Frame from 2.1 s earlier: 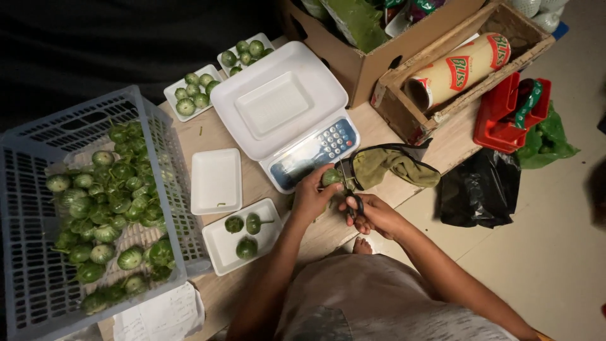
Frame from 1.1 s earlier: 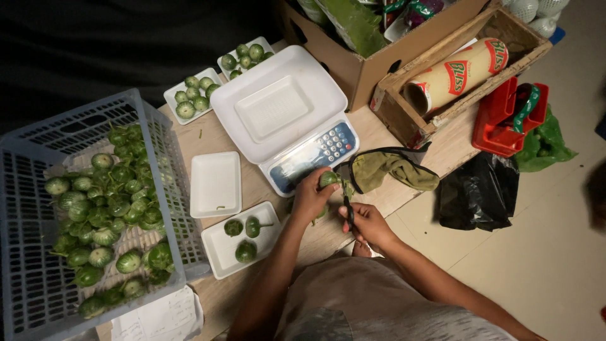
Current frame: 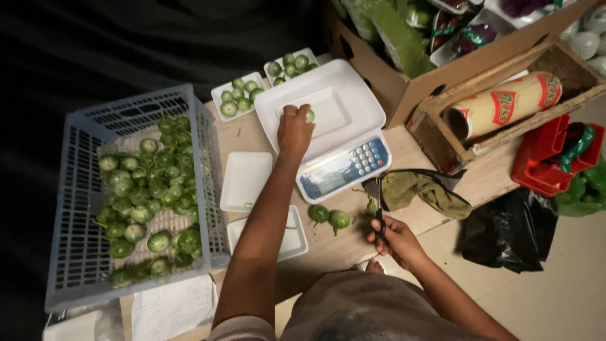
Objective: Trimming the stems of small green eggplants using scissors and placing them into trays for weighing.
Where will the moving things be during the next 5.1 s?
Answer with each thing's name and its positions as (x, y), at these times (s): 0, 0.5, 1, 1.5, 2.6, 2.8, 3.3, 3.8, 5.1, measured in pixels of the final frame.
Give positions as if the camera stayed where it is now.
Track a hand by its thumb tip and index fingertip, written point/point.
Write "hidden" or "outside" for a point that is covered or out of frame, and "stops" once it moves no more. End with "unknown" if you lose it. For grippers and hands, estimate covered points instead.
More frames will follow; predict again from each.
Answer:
black-handled scissors: (380, 212) (378, 211) (383, 204) (386, 206) (379, 200) (381, 199) (382, 203) (387, 202) (381, 198)
small green eggplant: (339, 220) (344, 216) (362, 178) (384, 162) (364, 174) (367, 177) (370, 179) (346, 160) (328, 113)
left hand: (312, 126)/(308, 107) (344, 222)/(343, 211) (360, 195)/(363, 163) (390, 187)/(381, 140) (370, 187)/(359, 159) (372, 191)/(363, 163) (374, 194)/(368, 166) (348, 170)/(340, 148) (328, 220)/(321, 201)
right hand: (373, 221)/(370, 225) (371, 216)/(368, 223) (380, 212)/(377, 220) (382, 211)/(379, 219) (374, 212)/(366, 214) (375, 209)/(368, 214) (374, 211)/(371, 221) (381, 208)/(379, 218) (374, 206)/(371, 212)

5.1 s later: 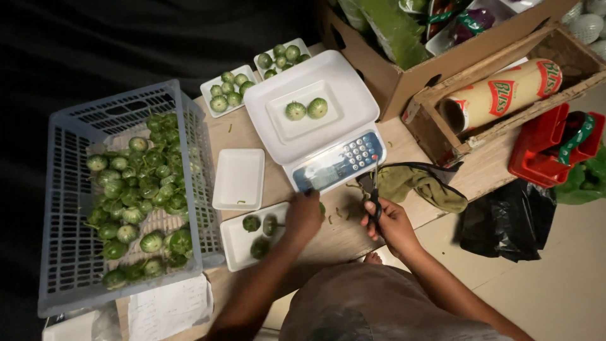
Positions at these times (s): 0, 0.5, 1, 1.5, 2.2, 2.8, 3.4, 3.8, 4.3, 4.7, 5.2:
black-handled scissors: (374, 194) (372, 193) (376, 197) (366, 199) (372, 200) (372, 201) (372, 205) (375, 206) (365, 210) (361, 215) (338, 220)
small yellowish-green eggplant: (317, 207) (331, 174) (345, 163) (348, 168) (357, 174) (357, 178) (361, 179) (351, 175) (299, 126) (303, 123) (297, 127)
left hand: (321, 217)/(314, 198) (343, 189)/(329, 158) (349, 181)/(340, 151) (354, 177)/(345, 154) (359, 190)/(361, 159) (359, 191)/(362, 163) (363, 190)/(366, 163) (356, 186)/(352, 160) (311, 134)/(300, 115) (312, 132)/(308, 114) (287, 153)/(285, 150)
right hand: (366, 202)/(364, 209) (363, 203)/(361, 208) (368, 207)/(364, 203) (362, 217)/(350, 208) (367, 212)/(356, 208) (368, 214)/(357, 213) (365, 214)/(364, 225) (365, 213)/(366, 220) (356, 224)/(356, 225) (353, 228)/(354, 229) (344, 237)/(344, 223)

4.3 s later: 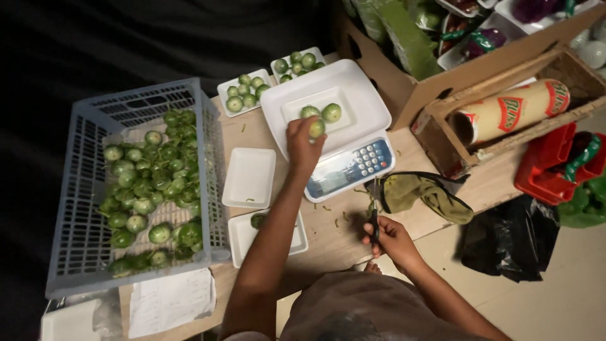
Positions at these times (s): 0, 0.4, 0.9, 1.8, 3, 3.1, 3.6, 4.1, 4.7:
black-handled scissors: (375, 214) (371, 219) (346, 224) (347, 226) (336, 231) (329, 233) (332, 238) (321, 234) (320, 236)
small green eggplant: hidden hidden hidden hidden hidden hidden hidden (201, 150) (206, 139)
left hand: (325, 137)/(316, 117) (326, 135)/(324, 117) (302, 153)/(301, 150) (153, 152)/(157, 152) (187, 197)/(177, 182) (165, 182)/(166, 180) (182, 170)/(156, 154) (203, 158)/(203, 144) (191, 143)/(212, 137)
right hand: (365, 226)/(365, 228) (361, 231)/(362, 233) (351, 241)/(352, 227) (350, 243)/(354, 229) (341, 247)/(335, 241) (337, 247)/(331, 239) (337, 250)/(331, 240) (329, 250)/(323, 239) (328, 250)/(320, 240)

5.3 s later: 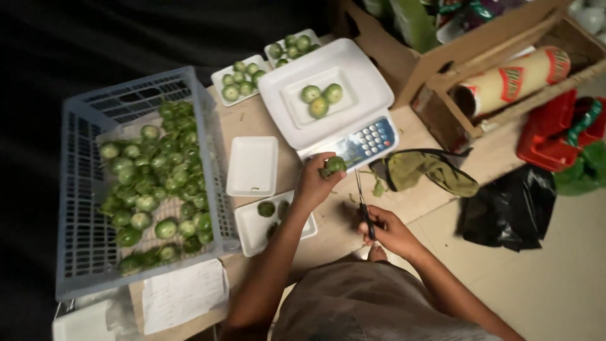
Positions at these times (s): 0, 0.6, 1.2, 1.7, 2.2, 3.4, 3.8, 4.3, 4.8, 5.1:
black-handled scissors: (364, 207) (365, 202) (365, 208) (372, 207) (379, 205) (366, 193) (380, 195) (381, 200) stops
small green eggplant: (335, 166) (346, 181) (345, 188) (300, 118) (303, 108) stops
small green eggplant: (325, 172) (334, 189) (335, 194) (292, 127) hidden (349, 165) (364, 175) (368, 176) (345, 144) (306, 82)
left hand: (342, 173)/(333, 153) (351, 192)/(348, 167) (348, 197)/(347, 176) (306, 127)/(296, 109) (306, 118)/(299, 100) (353, 176)/(345, 150) (365, 188)/(366, 160) (370, 187)/(372, 163) (348, 154)/(341, 129) (310, 93)/(302, 68)
right hand: (360, 225)/(357, 219) (361, 212)/(358, 218) (359, 213)/(361, 224) (365, 213)/(365, 222) (373, 209)/(372, 219) (360, 205)/(361, 212) (373, 200)/(371, 210) (373, 205)/(373, 214) (376, 206)/(376, 212) (376, 209)/(375, 215)

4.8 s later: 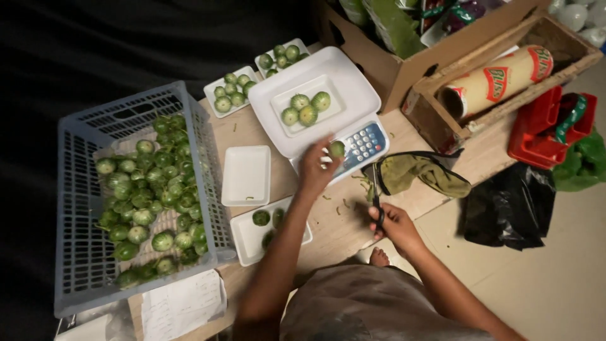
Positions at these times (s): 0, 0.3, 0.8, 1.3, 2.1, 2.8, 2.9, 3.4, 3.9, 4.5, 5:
black-handled scissors: (376, 201) (376, 203) (382, 206) (379, 205) (328, 218) (296, 227) (297, 226) (302, 226) (307, 223) (308, 223) (325, 218)
small green eggplant: (336, 149) (295, 91) (309, 89) stops
small green eggplant: hidden hidden hidden hidden hidden hidden hidden hidden hidden (138, 191) (290, 170)
small green eggplant: (163, 241) (163, 241) (163, 241) (163, 241) (163, 241) hidden hidden hidden hidden (134, 225) (281, 197)
left hand: (340, 159)/(332, 135) (300, 100)/(291, 77) (302, 95)/(312, 79) (302, 92)/(316, 85) (304, 209)/(307, 194) (187, 242)/(177, 234) (189, 235)/(178, 231) (180, 219)/(181, 219) (196, 208)/(184, 202) (133, 203)/(129, 172) (288, 174)/(289, 163)
right hand: (370, 209)/(371, 215) (370, 212)/(370, 218) (378, 217)/(373, 220) (376, 216)/(370, 221) (323, 231)/(324, 230) (296, 245)/(292, 241) (298, 244)/(294, 241) (301, 242)/(299, 240) (306, 240)/(302, 236) (307, 240)/(303, 234) (322, 235)/(325, 233)

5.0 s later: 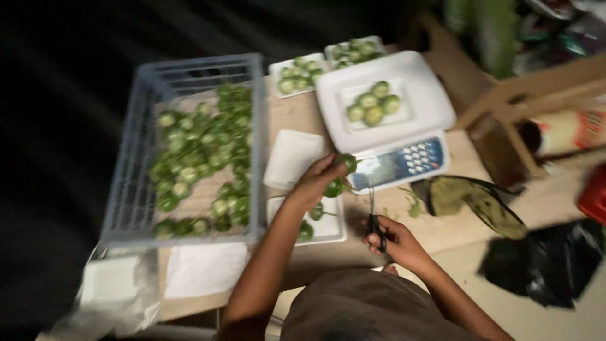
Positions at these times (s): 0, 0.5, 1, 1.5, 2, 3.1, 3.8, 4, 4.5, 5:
black-handled scissors: (373, 220) (412, 216) (415, 217) (422, 221) (428, 215) (446, 220) (414, 219) (410, 224) (404, 235) (416, 233)
small green eggplant: (347, 163) (397, 189) (400, 196) (394, 184) (392, 100) (403, 92) stops
small green eggplant: (332, 188) (381, 193) (384, 199) (379, 188) hidden hidden (364, 173) (371, 181) (387, 201) (395, 208)
left hand: (344, 166)/(345, 156) (401, 202)/(405, 174) (398, 209)/(410, 185) (394, 200)/(398, 174) (394, 111)/(393, 89) (423, 40)/(416, 48) (356, 163)/(363, 165) (361, 168)/(363, 171) (395, 209)/(383, 190) (403, 223)/(395, 195)
right hand: (366, 236)/(369, 234) (404, 229)/(401, 226) (407, 225)/(406, 235) (413, 225)/(412, 232) (419, 222)/(416, 227) (435, 227)/(432, 231) (403, 232)/(401, 226) (401, 238)/(398, 232) (397, 248)/(394, 248) (408, 239)/(403, 246)

